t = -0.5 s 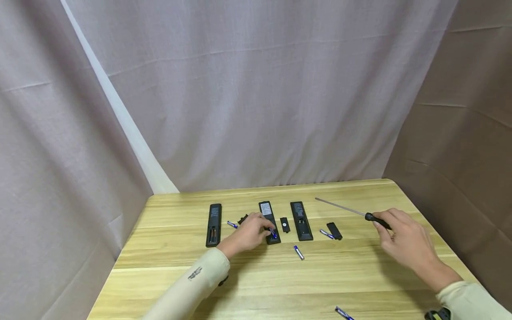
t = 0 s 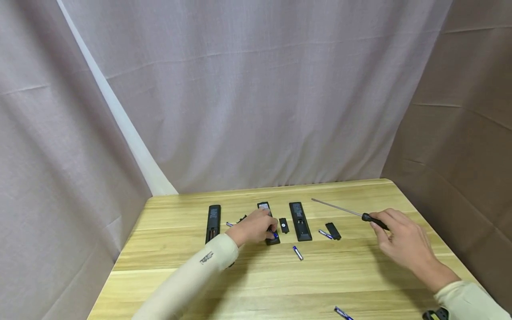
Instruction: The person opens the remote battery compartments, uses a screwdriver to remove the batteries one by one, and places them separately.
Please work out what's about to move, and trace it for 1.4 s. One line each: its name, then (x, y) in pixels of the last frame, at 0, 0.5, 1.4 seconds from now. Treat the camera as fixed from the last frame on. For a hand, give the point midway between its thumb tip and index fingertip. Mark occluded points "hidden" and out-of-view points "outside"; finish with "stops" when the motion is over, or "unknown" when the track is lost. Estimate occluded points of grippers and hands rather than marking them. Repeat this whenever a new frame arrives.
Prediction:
blue and silver battery: (274, 234) (281, 222) hidden
left hand: (282, 234) (291, 225) unknown

